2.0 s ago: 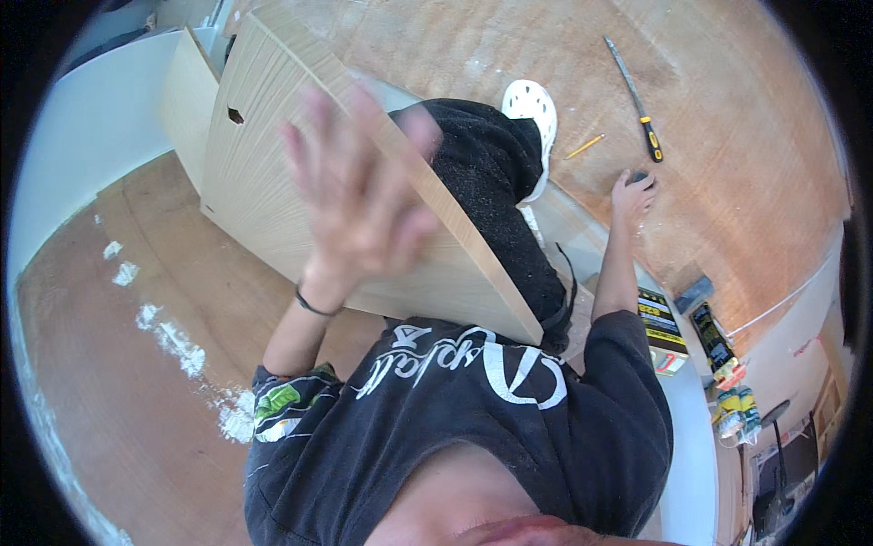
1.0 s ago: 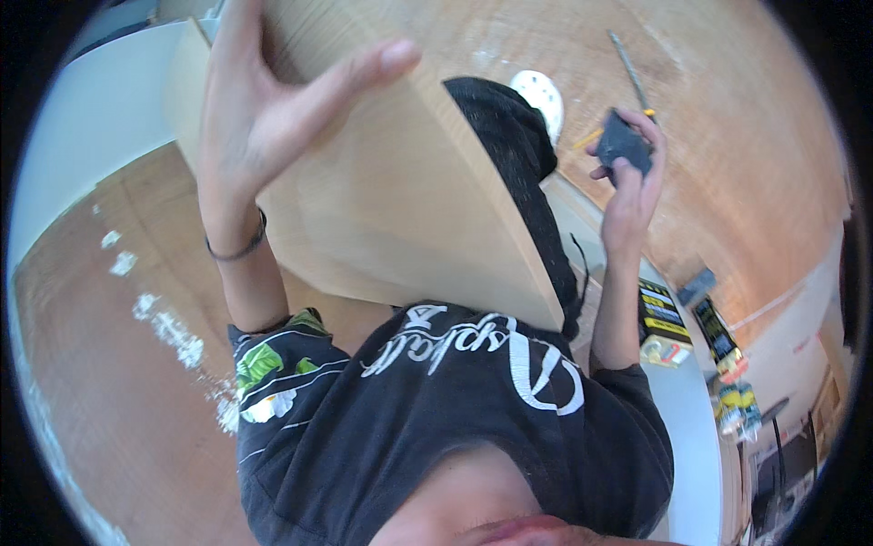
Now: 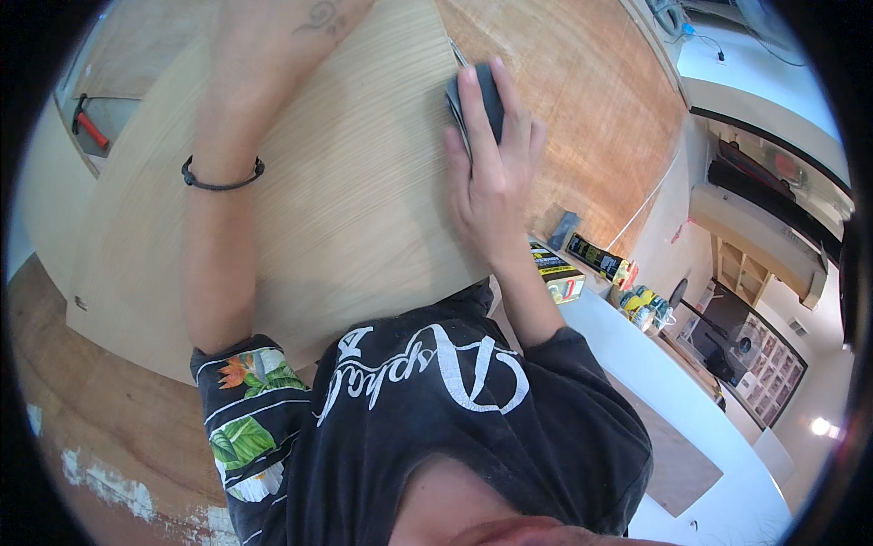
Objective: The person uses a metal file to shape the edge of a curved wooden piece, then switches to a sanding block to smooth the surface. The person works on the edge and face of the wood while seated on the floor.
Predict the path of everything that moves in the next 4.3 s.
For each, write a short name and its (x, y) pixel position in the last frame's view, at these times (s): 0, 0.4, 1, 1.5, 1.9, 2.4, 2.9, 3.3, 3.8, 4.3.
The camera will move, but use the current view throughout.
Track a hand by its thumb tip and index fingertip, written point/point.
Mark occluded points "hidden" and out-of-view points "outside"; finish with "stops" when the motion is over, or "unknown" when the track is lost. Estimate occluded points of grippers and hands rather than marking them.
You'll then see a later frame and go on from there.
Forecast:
large light veneered plywood panel: (314, 191) (313, 189) (310, 187) (316, 189) (315, 184) (317, 183) (319, 188) (336, 197) (309, 181) (307, 182)
dark gray sandpaper block: (475, 106) (471, 98) (475, 114) (469, 67) (476, 91) (464, 75) (473, 110) (460, 81) (466, 79) (452, 20)
right hand: (444, 143)/(457, 81) (441, 128)/(451, 69) (440, 127)/(446, 70) (445, 119)/(450, 58) (444, 119)/(450, 63) (439, 117)/(446, 59) (438, 127)/(453, 73) (437, 134)/(447, 79) (426, 96)/(441, 37) (426, 54)/outside

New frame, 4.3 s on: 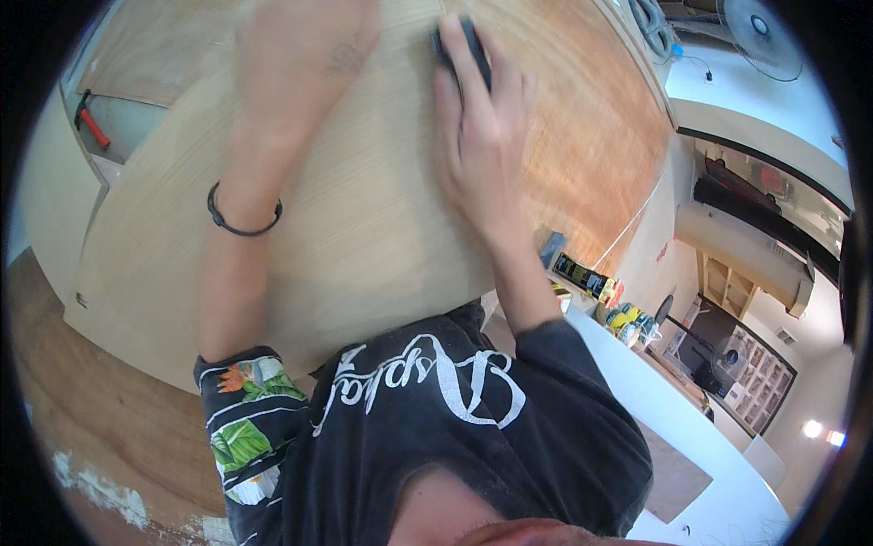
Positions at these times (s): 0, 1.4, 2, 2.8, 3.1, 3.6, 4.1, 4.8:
large light veneered plywood panel: (321, 202) (312, 212) (313, 214) (316, 186) (315, 188) (319, 188) (355, 192) (361, 187)
dark gray sandpaper block: (461, 57) (449, 34) (447, 20) (487, 75) (450, 73) (403, 25) (483, 253) (495, 293)
left hand: outside outside outside (418, 5)/outside outside outside (357, 46)/outside (333, 83)/(376, 57)
right hand: (435, 88)/(444, 37) (429, 30)/outside (426, 10)/outside (470, 83)/(476, 42) (434, 105)/(452, 37) (425, 61)/(425, 8) (456, 264)/(488, 261) (465, 292)/(487, 273)

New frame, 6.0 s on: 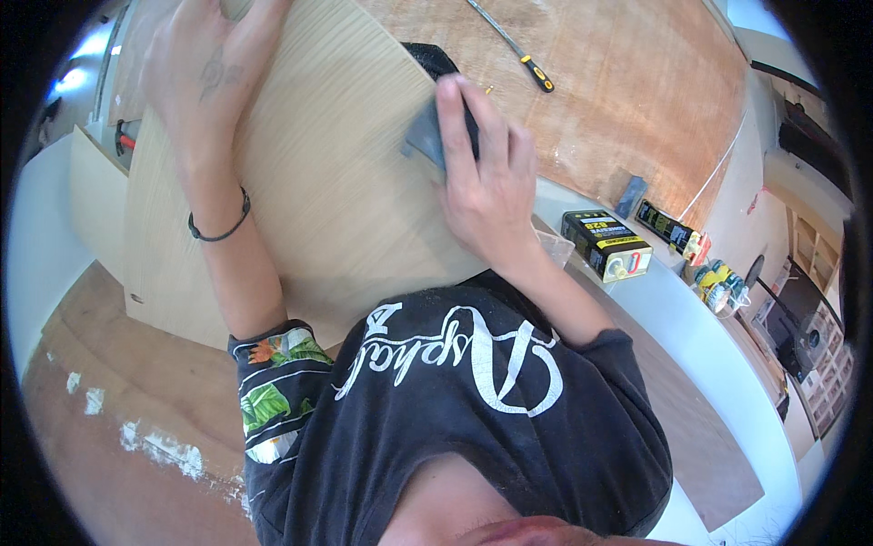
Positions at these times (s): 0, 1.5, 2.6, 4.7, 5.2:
large light veneered plywood panel: (321, 184) (310, 213) (309, 205) hidden hidden
dark gray sandpaper block: (439, 134) (446, 95) (435, 56) (514, 231) (497, 194)
right hand: (452, 159)/(441, 87) (442, 127)/(436, 54) (420, 106)/(436, 18) (483, 241)/(519, 191) (476, 225)/(503, 172)

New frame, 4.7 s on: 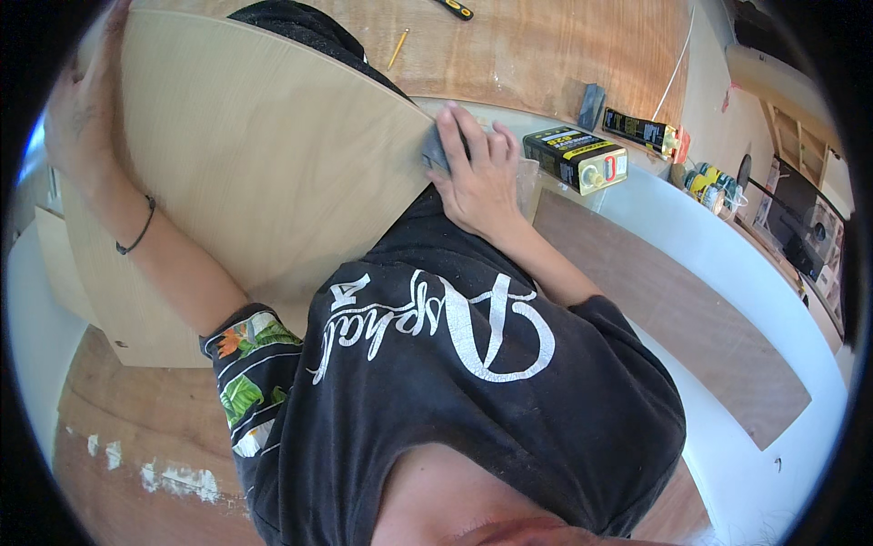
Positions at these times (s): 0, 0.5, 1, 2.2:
dark gray sandpaper block: (443, 146) (409, 111) (417, 126) (477, 124)
right hand: (416, 169)/(429, 98) (402, 154)/(402, 82) (405, 159)/(409, 87) (462, 157)/(484, 92)

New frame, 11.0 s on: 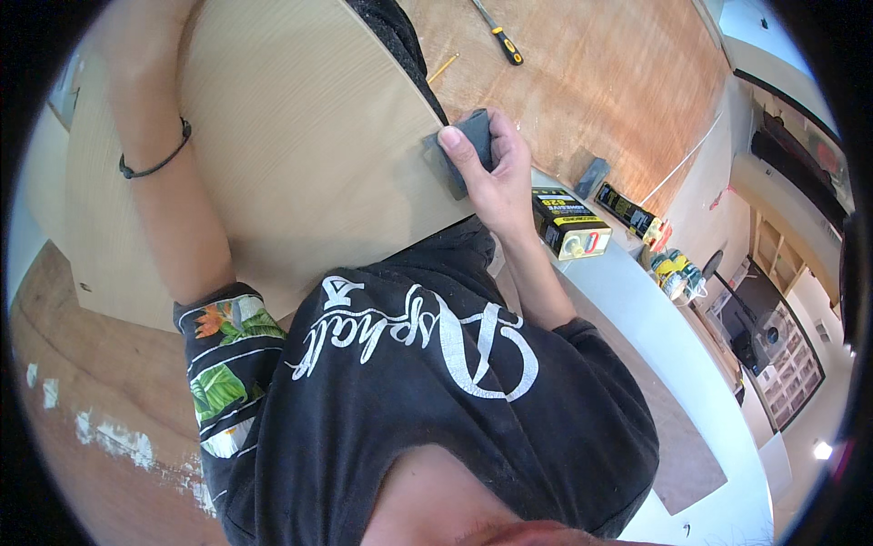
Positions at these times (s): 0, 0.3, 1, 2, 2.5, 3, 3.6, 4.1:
large light veneered plywood panel: hidden hidden (211, 180) (94, 335) hidden outside (315, 16) outside
dark gray sandpaper block: (464, 150) (544, 101) (498, 83) (712, 51) hidden hidden outside hidden
right hand: (430, 123)/(447, 123) (571, 77)/(526, 48) (465, 77)/(535, 21) unknown

